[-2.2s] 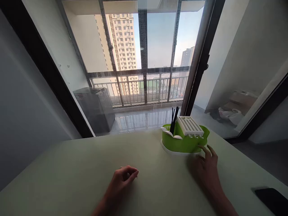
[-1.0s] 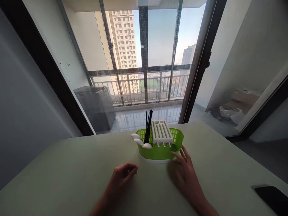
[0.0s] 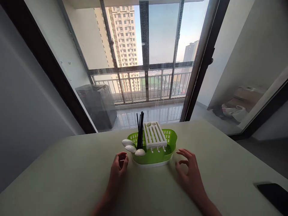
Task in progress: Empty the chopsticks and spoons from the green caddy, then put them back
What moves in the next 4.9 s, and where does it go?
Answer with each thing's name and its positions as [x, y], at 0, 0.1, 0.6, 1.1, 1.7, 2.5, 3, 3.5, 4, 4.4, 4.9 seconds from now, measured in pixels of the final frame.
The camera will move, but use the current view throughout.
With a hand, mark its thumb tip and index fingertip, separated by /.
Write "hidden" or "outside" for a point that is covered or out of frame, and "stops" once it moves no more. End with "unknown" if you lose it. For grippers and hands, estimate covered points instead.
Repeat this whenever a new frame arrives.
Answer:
bunch of black chopsticks: [140, 131] [140, 131] [140, 131] [140, 131] [139, 131] [138, 132] [129, 126] [96, 148] outside outside outside
left hand: [129, 156]/[127, 155] [129, 156]/[127, 155] [124, 153]/[124, 152] [141, 122]/[138, 119] [146, 121]/[143, 121] [142, 122]/[139, 119] [122, 108]/[120, 108] [94, 124]/[93, 124] [78, 171]/[75, 174] [79, 177]/[76, 179] [82, 183]/[79, 183]
right hand: [178, 162]/[179, 152] [179, 160]/[182, 157] [172, 169]/[182, 177] stops

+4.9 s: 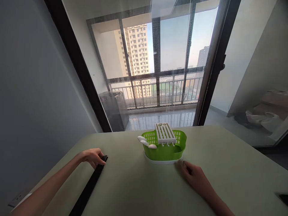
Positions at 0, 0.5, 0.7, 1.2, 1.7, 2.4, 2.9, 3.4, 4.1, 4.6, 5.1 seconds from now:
bunch of black chopsticks: [89, 187] [91, 187] [91, 187] [93, 193] stops
bunch of white spoons: [146, 143] [146, 143] [146, 143] [146, 143] [150, 144] [149, 137] [142, 125] [118, 169] [116, 185] [122, 187] [120, 189]
left hand: [106, 166]/[103, 166] [107, 170]/[104, 166] [108, 170]/[104, 165] [127, 141]/[123, 139] [156, 149]/[154, 143] [154, 139]/[155, 136] [143, 113]/[140, 117] [130, 154]/[121, 162] [129, 165]/[120, 172] [127, 165]/[121, 173] [128, 168]/[123, 169]

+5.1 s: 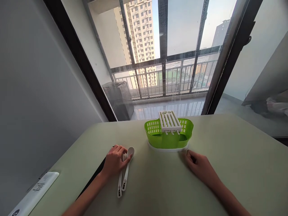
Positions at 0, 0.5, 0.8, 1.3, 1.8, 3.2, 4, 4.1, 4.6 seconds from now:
green utensil caddy: [169, 133] [169, 133] [166, 133] [128, 128] [122, 129] stops
bunch of white spoons: [123, 172] [117, 170] stops
left hand: [131, 154]/[126, 155] [185, 141]/[181, 123] [174, 135]/[173, 123] [124, 126]/[125, 118] [131, 146]/[134, 135] [170, 161]/[172, 163] [170, 159]/[171, 163] [171, 160]/[171, 164] [171, 162]/[173, 165]
right hand: [184, 155]/[195, 163] [184, 155]/[195, 163] [183, 155]/[193, 163] [181, 156]/[193, 163] [180, 156]/[191, 164] [178, 157]/[188, 166] [177, 158]/[185, 167] stops

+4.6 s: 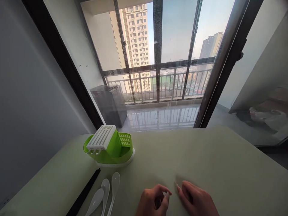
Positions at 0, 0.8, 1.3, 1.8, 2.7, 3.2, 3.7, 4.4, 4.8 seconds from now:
bunch of black chopsticks: [84, 193] [84, 193] [84, 193] [84, 193] [84, 193] [76, 201] [75, 189] [131, 198] [151, 202]
left hand: [170, 195]/[171, 198] [170, 196]/[172, 199] [170, 195]/[173, 200] outside outside/[66, 205] outside [66, 215]/[70, 205] outside/[133, 210] outside/[149, 203]
right hand: [177, 188]/[188, 201] [177, 188]/[190, 202] [177, 187]/[191, 202] [178, 187]/[191, 200] stops

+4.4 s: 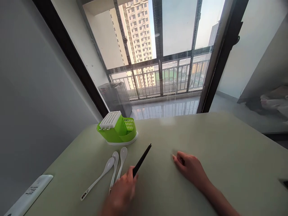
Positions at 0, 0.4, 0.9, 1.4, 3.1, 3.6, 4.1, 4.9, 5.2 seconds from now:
bunch of black chopsticks: [136, 170] [152, 171] [155, 175] [153, 178] stops
bunch of white spoons: [112, 170] [112, 170] [112, 170] [112, 170] [173, 165] [190, 166] [189, 164] [190, 184] [188, 184]
left hand: [136, 174]/[137, 173] [146, 181]/[149, 170] [153, 192]/[152, 174] [109, 174]/[104, 163] [170, 177]/[166, 164] [191, 180]/[193, 172] [194, 182]/[191, 161] [156, 156]/[158, 148] [113, 122]/[111, 117]
right hand: [174, 157]/[185, 165] [174, 156]/[183, 164] [175, 156]/[184, 164] [175, 156]/[185, 164] [187, 142]/[177, 145] [186, 144]/[183, 148] [179, 148]/[178, 149] [180, 149]/[175, 149] [178, 151]/[173, 151]

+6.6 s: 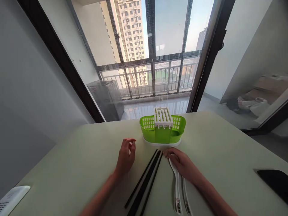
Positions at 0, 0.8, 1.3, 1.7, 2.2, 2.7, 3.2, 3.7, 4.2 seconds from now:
bunch of white spoons: [180, 185] [184, 183] stops
pair of black chopsticks: hidden hidden hidden hidden hidden [143, 177] [136, 174] [130, 156] [129, 161]
left hand: [134, 143]/[136, 142] [136, 151]/[138, 153] [148, 175]/[142, 170] [149, 181]/[143, 171] [148, 175]/[143, 171] [145, 176]/[144, 171] [137, 169]/[139, 165] [133, 155]/[132, 157] [137, 168]/[135, 160]
right hand: [169, 154]/[165, 156] [167, 157]/[167, 157] [176, 147]/[176, 150] [185, 143]/[184, 149] [184, 143]/[183, 149] [184, 144]/[183, 149] [183, 143]/[183, 149] [183, 144]/[183, 149] [179, 148]/[180, 153]

